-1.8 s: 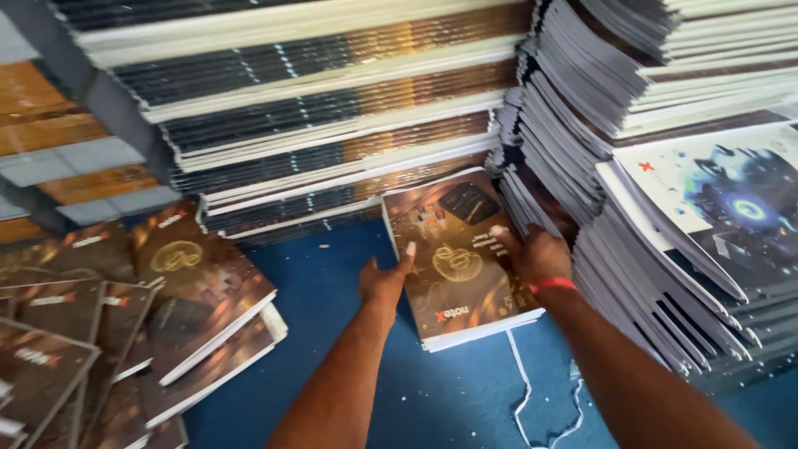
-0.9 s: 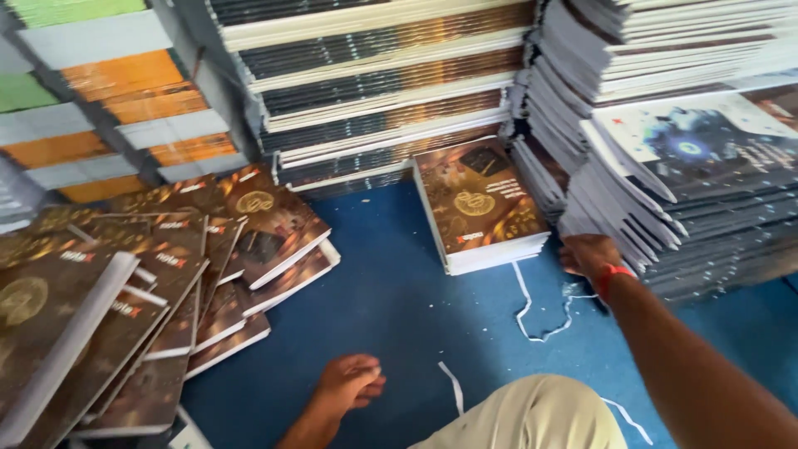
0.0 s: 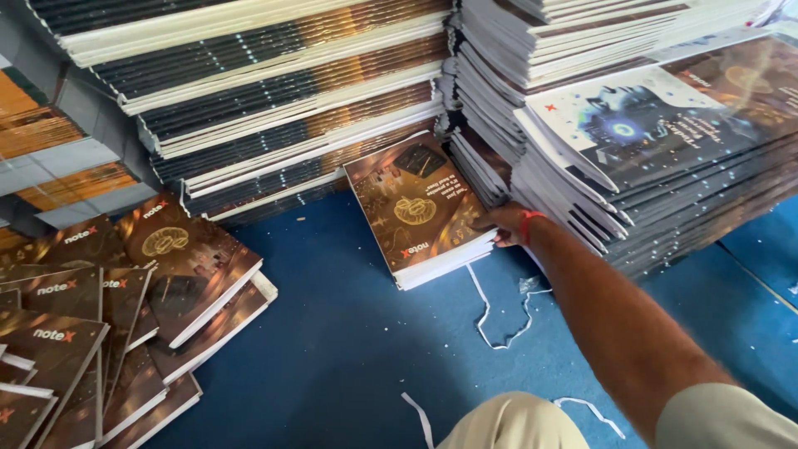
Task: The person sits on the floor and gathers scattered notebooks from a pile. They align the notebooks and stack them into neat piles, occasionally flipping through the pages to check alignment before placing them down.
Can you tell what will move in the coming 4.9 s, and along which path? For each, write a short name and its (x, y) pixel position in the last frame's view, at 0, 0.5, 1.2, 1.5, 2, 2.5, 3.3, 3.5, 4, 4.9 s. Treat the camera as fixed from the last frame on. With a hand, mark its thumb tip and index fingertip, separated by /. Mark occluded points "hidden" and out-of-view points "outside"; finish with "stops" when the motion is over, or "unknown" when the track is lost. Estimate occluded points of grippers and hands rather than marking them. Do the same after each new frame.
bundle of brown noteX notebooks: (416, 203) (406, 193) (332, 324) (337, 348) (368, 354) (362, 313) (444, 224) (442, 199) (438, 206) (437, 214)
left hand: (332, 416)/(331, 414) (327, 410)/(326, 406) (355, 346)/(350, 264) (376, 337)/(352, 314) (337, 362)/(312, 337) (303, 305)/(281, 274) (387, 239)/(387, 241) (390, 209)/(393, 218) (397, 227)/(397, 227) (391, 226)/(384, 238)
right hand: (459, 220)/(466, 224) (453, 200)/(465, 197) (413, 322)/(400, 296) (426, 321)/(395, 292) (421, 287)/(432, 224) (422, 303)/(413, 286) (481, 210)/(475, 212) (480, 191)/(487, 203) (474, 203)/(474, 214) (459, 208)/(456, 202)

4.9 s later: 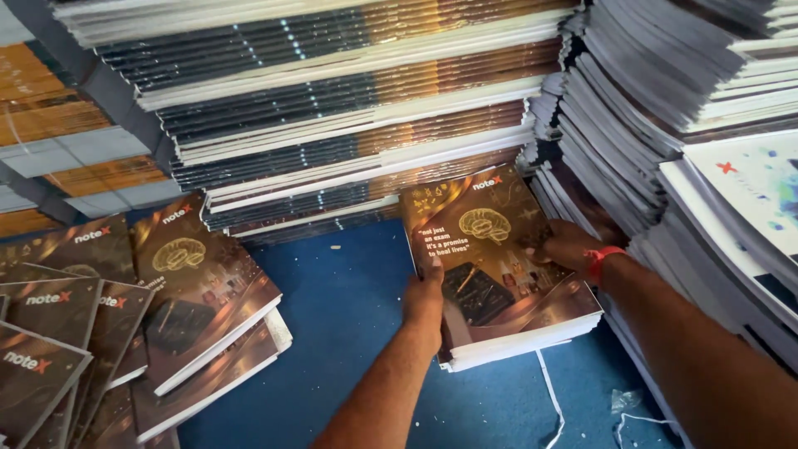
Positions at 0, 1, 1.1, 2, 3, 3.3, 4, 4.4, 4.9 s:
brown noteX notebook: outside outside outside outside outside outside outside (7, 407) (254, 416)
left hand: (439, 259)/(429, 269) (448, 273)/(462, 285) (449, 292)/(458, 303) (416, 352)/(403, 358) outside/(346, 429) (335, 435)/(334, 411) outside outside outside
right hand: (525, 252)/(522, 241) (565, 233)/(546, 267) (584, 243)/(555, 267) (506, 364)/(499, 348) (487, 403)/(478, 380) (397, 434)/(399, 404) (418, 440)/(407, 424) (409, 443)/(400, 432) (373, 441)/(378, 436)

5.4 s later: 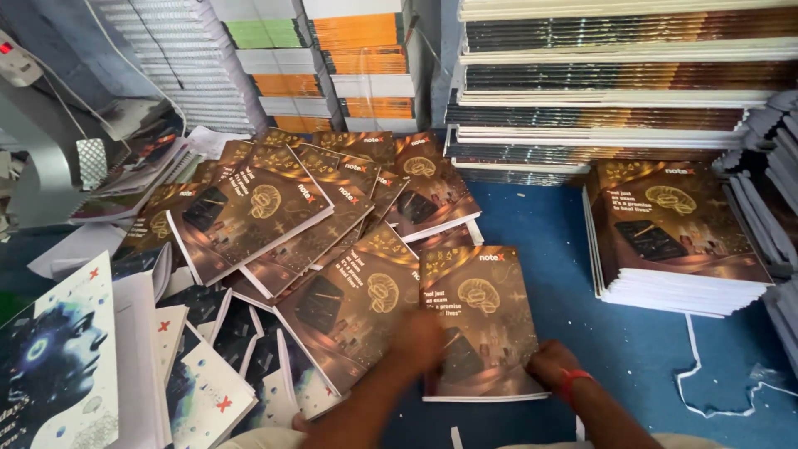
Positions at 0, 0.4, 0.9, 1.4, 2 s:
brown noteX notebook: (480, 322) (486, 328) (488, 324) (492, 352) hidden
brown noteX notebook: (349, 306) (363, 310) (357, 274) (429, 241) (483, 326)
left hand: (442, 348)/(433, 344) (344, 310)/(313, 278) (331, 276)/(313, 262) (388, 264)/(388, 263) (441, 329)/(434, 339)
right hand: (524, 362)/(524, 365) (534, 371)/(535, 367) (528, 370)/(531, 368) (525, 365)/(527, 358) (505, 356)/(514, 371)

